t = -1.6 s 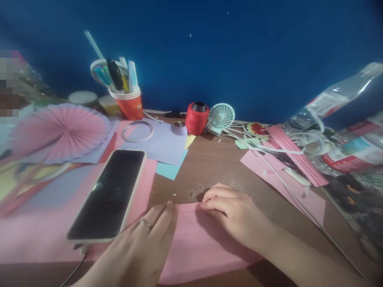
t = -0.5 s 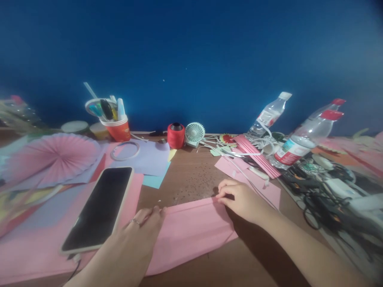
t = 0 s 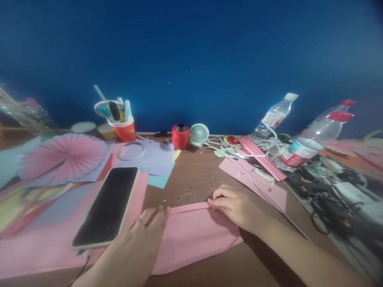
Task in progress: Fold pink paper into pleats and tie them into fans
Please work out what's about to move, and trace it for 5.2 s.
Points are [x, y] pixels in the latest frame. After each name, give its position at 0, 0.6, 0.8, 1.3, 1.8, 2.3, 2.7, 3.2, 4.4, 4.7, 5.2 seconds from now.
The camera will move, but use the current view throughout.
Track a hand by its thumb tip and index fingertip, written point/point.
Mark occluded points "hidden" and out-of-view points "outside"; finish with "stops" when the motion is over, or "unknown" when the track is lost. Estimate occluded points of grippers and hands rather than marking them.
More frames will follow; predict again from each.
partly pleated pink paper sheet: [196, 234] [196, 233] [196, 232] [191, 238] [191, 238] [189, 238] [194, 236] [194, 233] [194, 234] [192, 234] [187, 233]
left hand: [150, 246]/[167, 219] [150, 242]/[168, 220] [151, 234]/[169, 216] [153, 223]/[169, 218] [154, 223]/[173, 213] [161, 226]/[177, 216] [152, 229]/[172, 217] [166, 217]/[167, 221] [171, 222]/[174, 219] [170, 220]/[175, 218] [170, 218]/[173, 220]
right hand: [215, 204]/[211, 209] [220, 206]/[217, 208] [211, 207]/[211, 212] [201, 213]/[196, 214] [199, 216]/[198, 218] [193, 223]/[188, 218] [225, 221]/[217, 214] [214, 205]/[220, 202] [209, 132]/[205, 124] [192, 206]/[193, 207] [192, 212]/[195, 212]

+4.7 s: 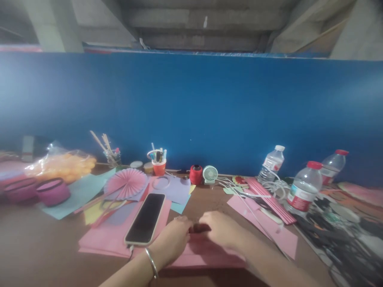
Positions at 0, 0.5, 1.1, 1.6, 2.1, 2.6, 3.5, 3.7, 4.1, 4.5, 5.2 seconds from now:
partly pleated pink paper sheet: [203, 250] [200, 250] [202, 228] [209, 227] [201, 223] [201, 222] [210, 216] [211, 215] [209, 212] [207, 211] [208, 214]
left hand: [187, 235]/[191, 236] [188, 232]/[190, 235] [187, 220]/[191, 221] [196, 241]/[196, 247] [185, 234]/[188, 240] [183, 237]/[186, 243] [182, 243]/[187, 251] [185, 242]/[187, 249] [175, 250]/[186, 240] [182, 252]/[188, 240] [183, 253]/[191, 240]
right hand: [204, 226]/[205, 227] [204, 233]/[206, 234] [217, 216]/[212, 215] [232, 238]/[227, 241] [212, 230]/[208, 236] [214, 230]/[213, 232] [204, 232]/[202, 238] [198, 231]/[198, 237] [197, 231]/[200, 236] [195, 232]/[198, 234] [198, 236]/[202, 238]

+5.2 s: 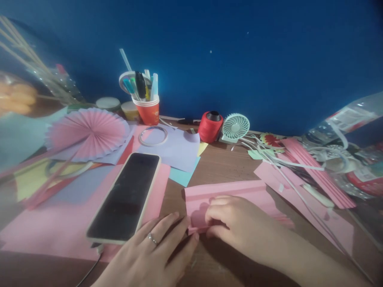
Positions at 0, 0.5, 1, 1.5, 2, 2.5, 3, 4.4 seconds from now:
partly pleated pink paper sheet: [229, 196] [228, 198] [226, 193] [223, 187] [223, 187] [223, 187] [224, 187] [214, 204]
left hand: [186, 261]/[199, 237] [185, 262]/[197, 245] [186, 263]/[197, 233] [183, 257]/[198, 227] [182, 259]/[198, 229] [183, 259]/[199, 231] [185, 260]/[199, 231] [176, 263]/[188, 235]
right hand: [211, 227]/[218, 233] [211, 233]/[216, 242] [210, 218]/[211, 224] [210, 217]/[213, 221] [211, 217]/[212, 222] [213, 217]/[212, 223] [215, 218]/[213, 223] [227, 219]/[227, 221]

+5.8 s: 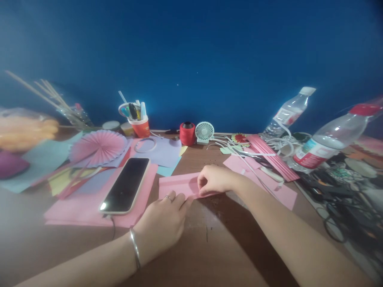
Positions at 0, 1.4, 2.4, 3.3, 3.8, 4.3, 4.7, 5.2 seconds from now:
left hand: [181, 215]/[194, 196] [181, 203]/[194, 198] [181, 202]/[194, 198] [175, 200]/[187, 200] [176, 200]/[187, 199] [175, 199]/[193, 192] [179, 201]/[188, 200] [183, 198]/[187, 198]
right hand: [203, 196]/[203, 193] [209, 197]/[210, 193] [222, 195]/[219, 191] [220, 194]/[219, 192] [223, 199]/[222, 193] [227, 199]/[223, 196] [203, 198]/[201, 194] [204, 202]/[203, 195]

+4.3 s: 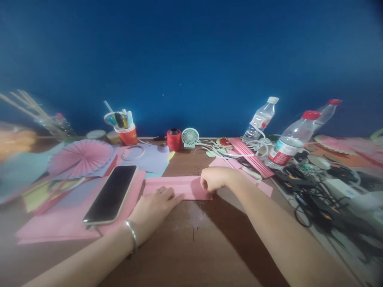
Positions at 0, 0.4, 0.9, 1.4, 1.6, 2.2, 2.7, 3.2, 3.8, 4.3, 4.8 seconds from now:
partly pleated pink paper sheet: [180, 187] [177, 189] [179, 190] [177, 190] [176, 190] [177, 191] [175, 192] [180, 211] [180, 216] [182, 212] [180, 216]
left hand: [163, 204]/[181, 196] [167, 206]/[176, 204] [171, 203]/[175, 203] [170, 206]/[173, 207] [168, 208]/[172, 208] [141, 208]/[150, 208] [154, 203]/[158, 204] [168, 200]/[169, 205] [165, 200]/[167, 204] [168, 199]/[170, 204] [160, 211]/[161, 218]
right hand: [212, 200]/[209, 197] [190, 200]/[189, 198] [191, 205]/[190, 198] [190, 204]/[190, 199] [192, 203]/[194, 200] [212, 199]/[213, 200] [189, 204]/[188, 203] [198, 200]/[195, 203] [204, 196]/[203, 199] [192, 196]/[195, 200] [176, 208]/[173, 212]

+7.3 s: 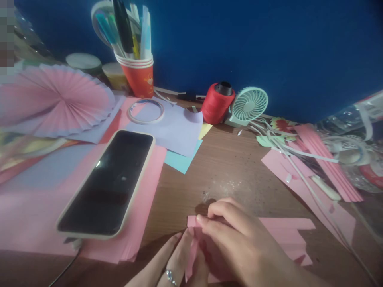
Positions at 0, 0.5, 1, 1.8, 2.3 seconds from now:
partly pleated pink paper sheet: [239, 247] [240, 247] [219, 259] [220, 255] [224, 247]
right hand: [216, 227]/[202, 231] [215, 221]/[206, 235] [215, 235]/[204, 241] [241, 226]/[241, 241] [266, 225]/[262, 232]

